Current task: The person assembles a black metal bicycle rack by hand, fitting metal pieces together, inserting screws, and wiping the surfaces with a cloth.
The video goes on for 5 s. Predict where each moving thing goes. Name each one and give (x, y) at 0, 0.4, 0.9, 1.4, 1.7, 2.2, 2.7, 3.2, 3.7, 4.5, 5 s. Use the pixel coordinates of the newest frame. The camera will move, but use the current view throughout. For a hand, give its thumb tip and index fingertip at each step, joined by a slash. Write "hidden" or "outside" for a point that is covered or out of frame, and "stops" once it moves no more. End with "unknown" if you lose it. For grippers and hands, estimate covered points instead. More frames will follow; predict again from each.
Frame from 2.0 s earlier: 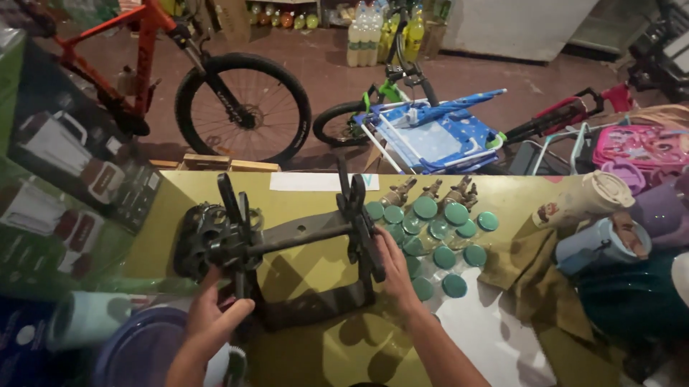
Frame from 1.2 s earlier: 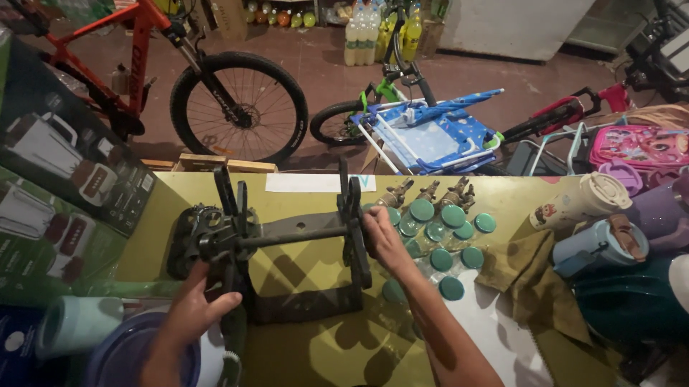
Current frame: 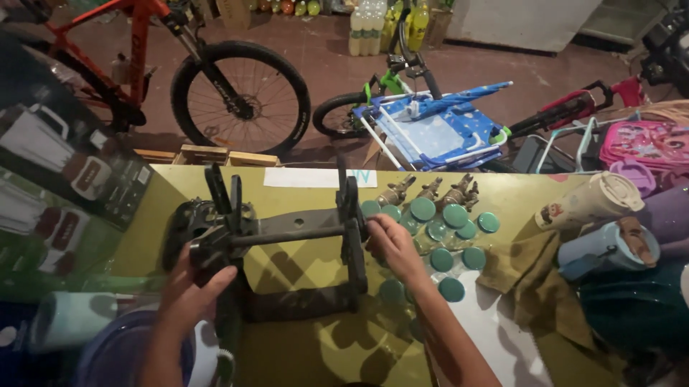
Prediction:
small black knob screw: (366, 226) (366, 224) (366, 226) (365, 226) (366, 226) (374, 215) (376, 213) (376, 216) (373, 217) (380, 217) (376, 222)
left hand: (231, 271)/(212, 247) (229, 269)/(214, 235) (231, 270)/(214, 235) (231, 270)/(213, 233) (226, 268)/(212, 233) (214, 247)/(222, 223) (208, 241)/(220, 245) (217, 265)/(216, 231) (201, 238)/(217, 232) (208, 247)/(220, 236) (212, 260)/(219, 233)
right hand: (371, 223)/(363, 225) (366, 233)/(362, 218) (372, 237)/(371, 213) (367, 239)/(364, 220) (376, 226)/(371, 210) (377, 223)/(369, 214) (381, 223)/(373, 214) (380, 225)/(371, 217) (374, 225)/(366, 220) (384, 229)/(379, 212) (376, 249)/(375, 228)

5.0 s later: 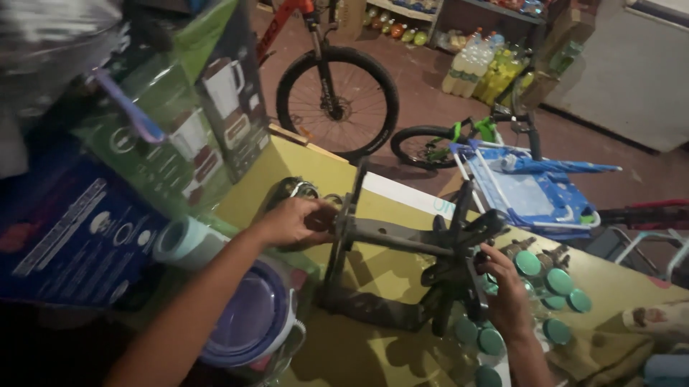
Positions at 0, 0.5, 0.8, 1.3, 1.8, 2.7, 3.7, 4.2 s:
black metal rack with star-shaped wheels: (396, 256) (385, 254) (380, 253) (384, 254) (401, 255) (399, 256) stops
small black knob screw: (480, 258) (521, 305) (496, 312) (487, 307) hidden hidden hidden hidden
left hand: (334, 238)/(340, 216) (317, 238)/(325, 217) (311, 241)/(323, 214) (313, 239)/(325, 215) (336, 240)/(342, 217) (337, 226)/(342, 215) (338, 219)/(330, 211) (339, 221)/(334, 213)
right hand: (469, 284)/(482, 264) (508, 313)/(530, 296) (491, 320)/(509, 308) (481, 316)/(511, 299) (491, 285)/(491, 252) (473, 273)/(469, 256) (469, 258)/(467, 239) (477, 253)/(470, 238)

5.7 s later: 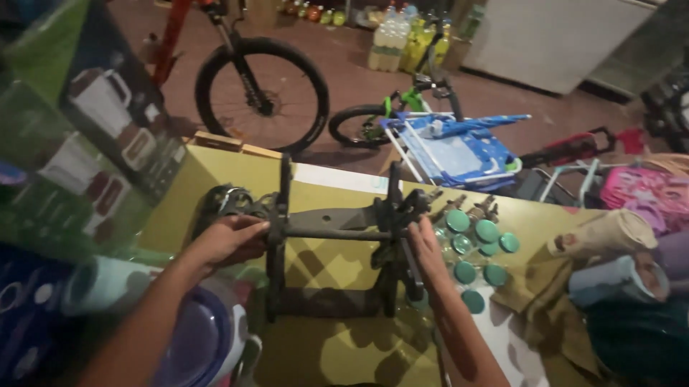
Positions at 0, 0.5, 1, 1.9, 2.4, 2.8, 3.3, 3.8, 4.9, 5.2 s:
black metal rack with star-shaped wheels: (336, 246) (335, 246) (327, 259) (301, 255) (309, 256) (322, 260) (332, 267) (334, 277) (325, 260) (328, 257)
left hand: (270, 226)/(269, 225) (295, 303)/(286, 293) (418, 309)/(393, 256) (350, 264)/(348, 257) (372, 285)/(371, 262) (398, 297)/(392, 261) (407, 318)/(401, 273) (238, 268)/(239, 239) (260, 251)/(271, 219) (262, 249)/(273, 218)
right hand: (409, 224)/(409, 209) (413, 236)/(405, 226) (415, 268)/(409, 240) (376, 250)/(394, 212) (381, 245)/(391, 203) (393, 250)/(392, 206) (407, 262)/(398, 232) (418, 315)/(425, 284) (324, 263)/(346, 266) (323, 264)/(346, 266)

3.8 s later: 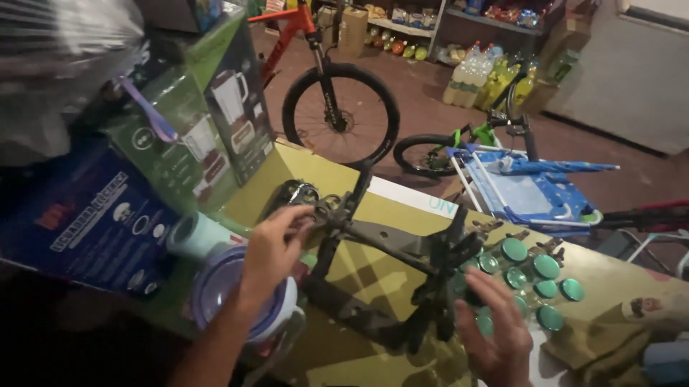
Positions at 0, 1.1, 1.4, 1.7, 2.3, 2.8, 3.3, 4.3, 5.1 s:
black metal rack with star-shaped wheels: (385, 260) (379, 250) (381, 249) (384, 253) (383, 251) (379, 240) (379, 221) (399, 222) (399, 227)
left hand: (308, 233)/(314, 209) (325, 229)/(338, 206) (326, 229)/(339, 206) (327, 230)/(340, 207) (323, 232)/(333, 205) (314, 247)/(325, 193) (326, 248)/(329, 216) (394, 270)/(377, 266) (400, 290)/(387, 290)
right hand: (459, 306)/(471, 278) (377, 252)/(396, 261) (376, 253)/(396, 261) (381, 249)/(399, 261) (383, 252)/(392, 249) (383, 248)/(390, 241) (385, 225)/(386, 213) (501, 214)/(497, 210) (422, 289)/(415, 304)

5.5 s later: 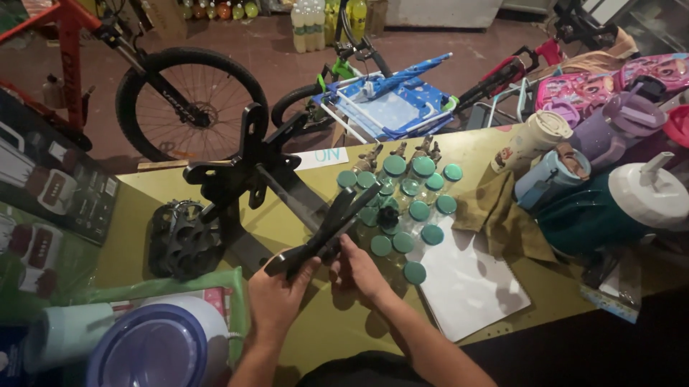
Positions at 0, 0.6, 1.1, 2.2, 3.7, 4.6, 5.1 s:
right hand: (344, 233)/(333, 272) (331, 251)/(335, 254) (340, 250)/(347, 244) (349, 242)/(342, 248) (330, 254)/(343, 246) (341, 250)/(344, 238) (344, 238)/(331, 260)

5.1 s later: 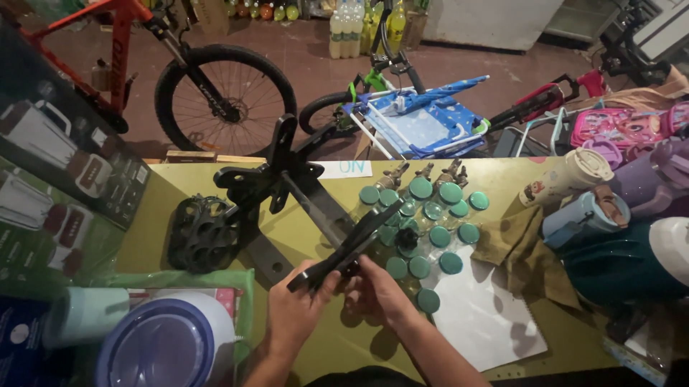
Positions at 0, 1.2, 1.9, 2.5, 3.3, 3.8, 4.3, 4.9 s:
small black knob screw: (353, 269) (439, 237) (425, 231) stops
left hand: (337, 276)/(327, 277) (336, 277)/(326, 277) (329, 269)/(327, 274) (334, 273)/(332, 262) (326, 292)/(331, 262) (323, 233)/(336, 240) (332, 226)/(337, 236) (324, 211)/(335, 219)
right hand: (363, 255)/(347, 276) (425, 247)/(443, 228) (429, 244)/(444, 227) (353, 276)/(368, 247) (363, 262)/(358, 246) (350, 268)/(357, 245) (347, 275)/(356, 247) (344, 293)/(346, 275)

